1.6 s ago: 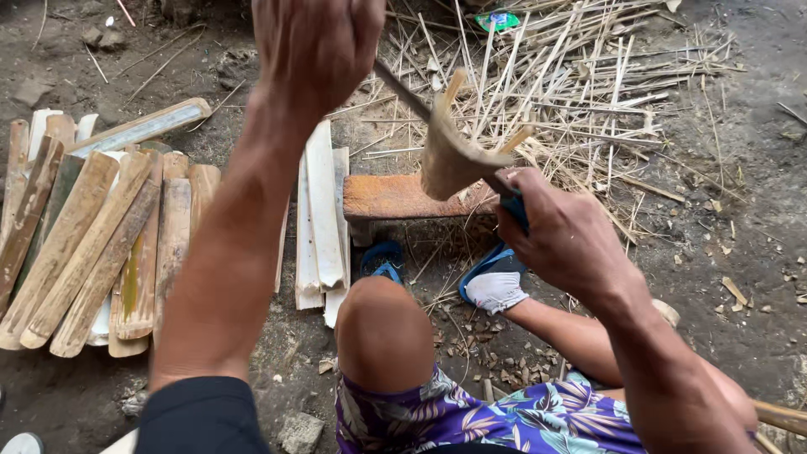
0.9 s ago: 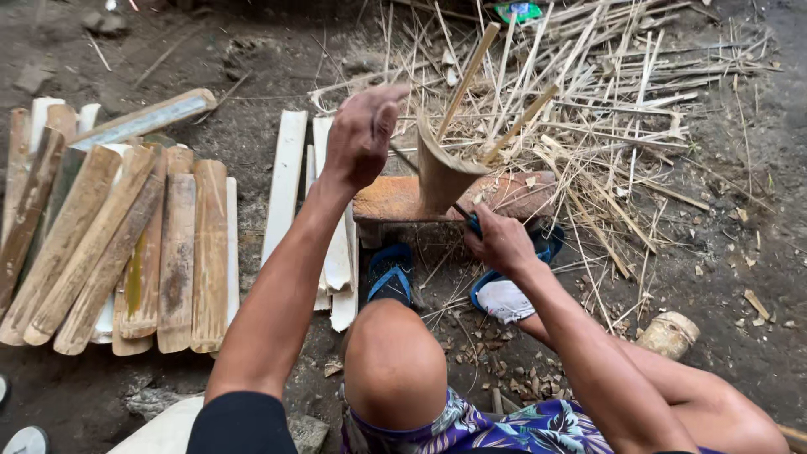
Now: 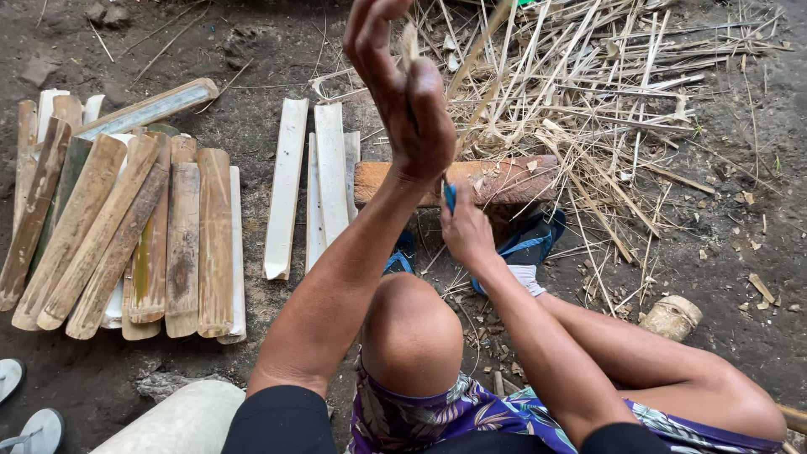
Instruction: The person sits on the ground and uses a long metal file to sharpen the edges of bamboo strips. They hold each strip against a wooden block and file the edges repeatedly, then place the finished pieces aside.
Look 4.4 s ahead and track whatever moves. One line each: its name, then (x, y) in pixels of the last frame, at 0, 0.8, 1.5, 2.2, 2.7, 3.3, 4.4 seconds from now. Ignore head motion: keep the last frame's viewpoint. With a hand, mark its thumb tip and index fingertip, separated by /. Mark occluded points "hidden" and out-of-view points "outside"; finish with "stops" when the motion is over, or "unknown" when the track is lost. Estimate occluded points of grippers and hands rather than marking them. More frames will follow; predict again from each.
long blade with blue handle: (445, 164) (441, 162) (447, 124) (522, 197) (460, 141) (453, 141) (438, 153)
split bamboo strip: (414, 82) (399, 101) (403, 96) (371, 108) (433, 152) (428, 142) (413, 131)
left hand: (423, 62)/(405, 5) (368, 52)/outside (377, 50)/outside (336, 62)/(299, 22) (428, 112)/(420, 92) (409, 102)/(402, 86) (364, 71)/(366, 50)
right hand: (445, 200)/(458, 183) (456, 207)/(458, 206) (461, 194)/(465, 196) (507, 227)/(515, 230) (484, 234)/(494, 207) (479, 230)/(490, 218) (444, 213)/(455, 204)

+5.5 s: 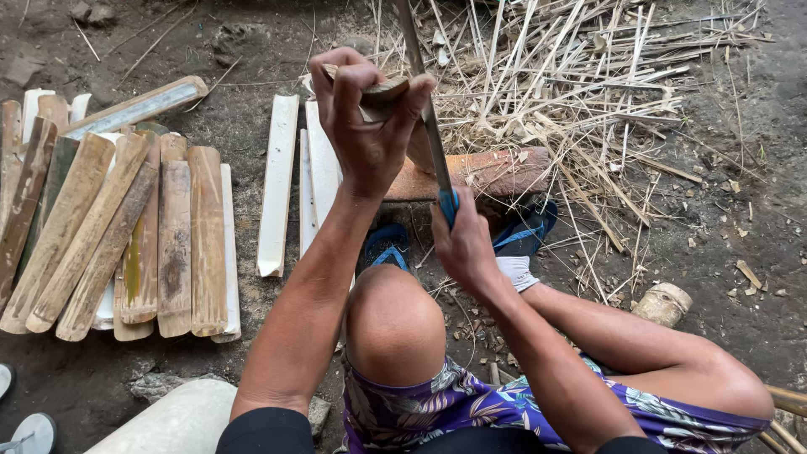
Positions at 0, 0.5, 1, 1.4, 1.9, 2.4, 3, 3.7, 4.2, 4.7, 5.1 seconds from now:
long blade with blue handle: (432, 132) (449, 176) (438, 171) (446, 181) (451, 173) (564, 196) (470, 214) (456, 180) (447, 190) (403, 152) (438, 174)
split bamboo strip: (406, 126) (398, 129) (392, 130) (392, 125) (382, 110) (303, 79) (351, 109) (378, 146) (360, 151) (372, 140) (378, 132)
left hand: (431, 87)/(378, 82) (414, 80)/(359, 81) (390, 81)/(347, 81) (386, 65)/(343, 67) (371, 58)/(313, 45) (344, 110)/(297, 95) (391, 133)/(383, 130) (327, 113)/(363, 99) (287, 121)/(316, 103) (402, 113)/(334, 77) (389, 91)/(306, 69)
right hand: (436, 206)/(447, 197) (451, 217)/(463, 214) (447, 218)/(457, 213) (450, 218)/(461, 214) (454, 223)/(464, 221) (534, 224)/(541, 232) (471, 254)/(476, 255) (460, 228)/(470, 218) (443, 228)/(455, 217) (436, 238)/(446, 224) (449, 233)/(460, 223)

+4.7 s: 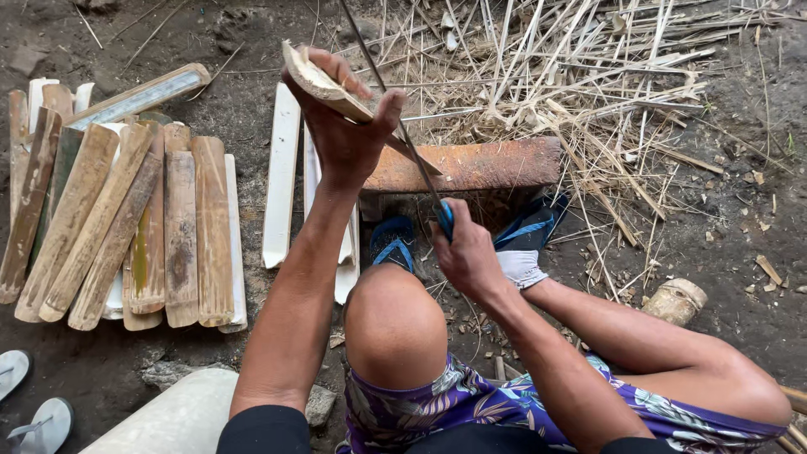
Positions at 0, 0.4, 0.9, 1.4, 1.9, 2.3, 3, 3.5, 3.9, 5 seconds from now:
long blade with blue handle: (406, 136) (442, 158) (454, 173) (462, 189) (427, 161) (405, 147) (412, 135) (422, 156) (419, 124) (415, 136)
split bamboo strip: (372, 126) (379, 117) (354, 86) (357, 175) (355, 260) (350, 264) (346, 265) (324, 247) (247, 161) (258, 186)
left hand: (404, 96)/(330, 59) (390, 73)/(301, 50) (398, 88)/(303, 62) (384, 184)/(359, 125) (373, 197)/(382, 190) (373, 191)/(382, 190) (374, 195)/(382, 194) (359, 188)/(356, 197) (360, 150)/(338, 164) (363, 161)/(345, 173)
right hand: (440, 226)/(450, 211) (453, 219)/(465, 209) (459, 226)/(470, 220) (466, 240)/(476, 234) (440, 212)/(449, 193) (418, 190)/(427, 181) (423, 186)/(434, 179) (433, 208)/(443, 202) (419, 184)/(428, 174) (423, 189)/(434, 182)

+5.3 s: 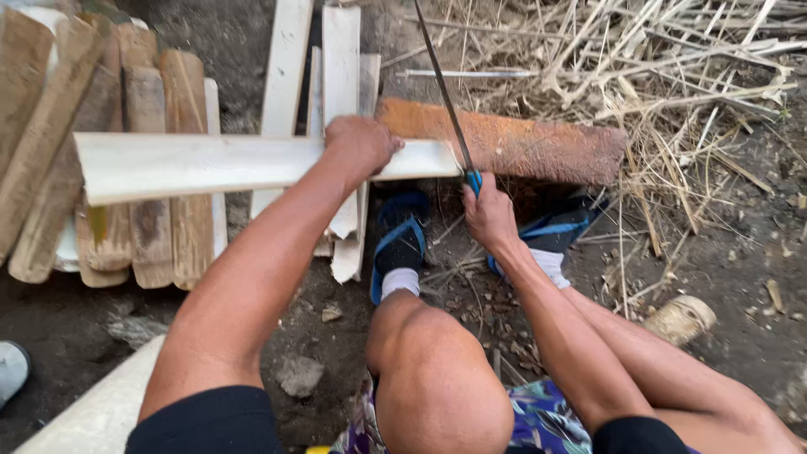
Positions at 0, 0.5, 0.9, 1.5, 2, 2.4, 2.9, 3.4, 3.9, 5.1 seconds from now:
long blade with blue handle: (453, 116) (461, 135) (491, 124) (486, 117) (483, 118) (468, 115) (476, 122) (466, 117) (452, 113) (457, 118)
split bamboo strip: (271, 163) (316, 232) (394, 235) (396, 239) (397, 233) (391, 221) (391, 216) (298, 162) (297, 151) (355, 205)
left hand: (400, 147)/(375, 153) (392, 200)/(383, 193) (425, 229)/(414, 183) (430, 230)/(418, 187) (420, 232)/(416, 183) (409, 231)/(414, 183) (412, 231)/(417, 183) (375, 167)/(406, 133) (367, 142)/(410, 130) (397, 197)/(404, 148)
right hand: (467, 186)/(480, 181) (471, 199)/(480, 196) (473, 196)/(484, 191) (464, 184)/(477, 176) (465, 181)/(474, 178) (467, 177)/(476, 179) (483, 189)/(490, 185) (485, 180)/(495, 169) (486, 171)/(501, 161) (476, 172)/(489, 168)

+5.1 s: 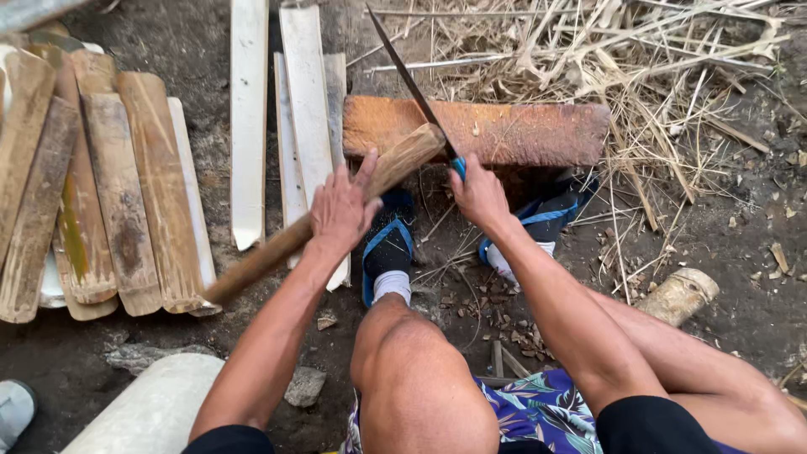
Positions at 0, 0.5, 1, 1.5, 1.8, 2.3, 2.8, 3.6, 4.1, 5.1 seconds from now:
long blade with blue handle: (426, 111) (441, 123) (416, 110) (411, 108) (409, 108) (429, 153) (432, 157) (422, 167) (450, 144) (500, 107)
split bamboo strip: (330, 212) (372, 221) (369, 234) (361, 243) (365, 243) (332, 221) (351, 216) (355, 233) (262, 89) (291, 76)
left hand: (374, 199)/(373, 149) (383, 218)/(380, 175) (388, 210)/(382, 185) (382, 208)/(385, 187) (382, 210)/(384, 189) (376, 206)/(338, 156) (349, 258)/(318, 207) (338, 250)/(354, 231) (367, 145)/(322, 77) (358, 116)/(331, 55)
right hand: (451, 165)/(465, 160) (451, 191)/(461, 182) (428, 170)/(440, 163) (427, 175)/(439, 167) (427, 176)/(441, 166) (450, 217)/(460, 210) (452, 224)/(462, 220) (424, 213)/(423, 217) (465, 221)/(474, 206) (474, 167)/(482, 159)

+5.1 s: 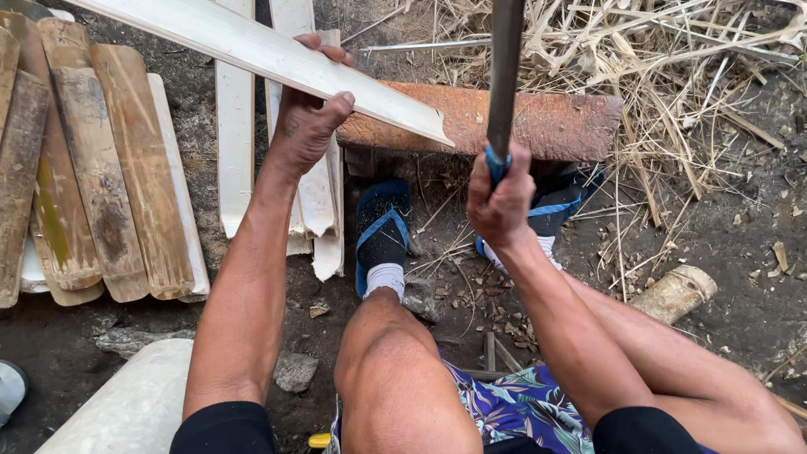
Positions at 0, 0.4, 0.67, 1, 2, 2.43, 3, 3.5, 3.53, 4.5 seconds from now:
long blade with blue handle: (502, 95) (442, 101) (468, 95) (441, 89) (432, 95) (436, 99) (445, 93) (443, 112) (435, 113) (487, 107)
split bamboo strip: (277, 58) (272, 175) (327, 236) (340, 248) (244, 133) (255, 141) (280, 160) (324, 194) (327, 194) (365, 207)
left hand: (350, 103)/(320, 36) (386, 157)/(349, 103) (399, 187)/(358, 156) (406, 195)/(369, 170) (305, 128)/(286, 114) (293, 130)/(292, 123) (303, 141)/(305, 135) (313, 177)/(329, 177) (317, 180)/(335, 181) (376, 225)/(376, 161)
right hand: (472, 158)/(482, 149) (459, 170)/(472, 164) (465, 162)/(474, 155) (457, 162)/(470, 159) (461, 169)/(474, 165) (466, 163)/(481, 157) (466, 155)/(478, 152) (444, 189)/(456, 186) (441, 192)/(453, 187) (467, 178)/(480, 172)

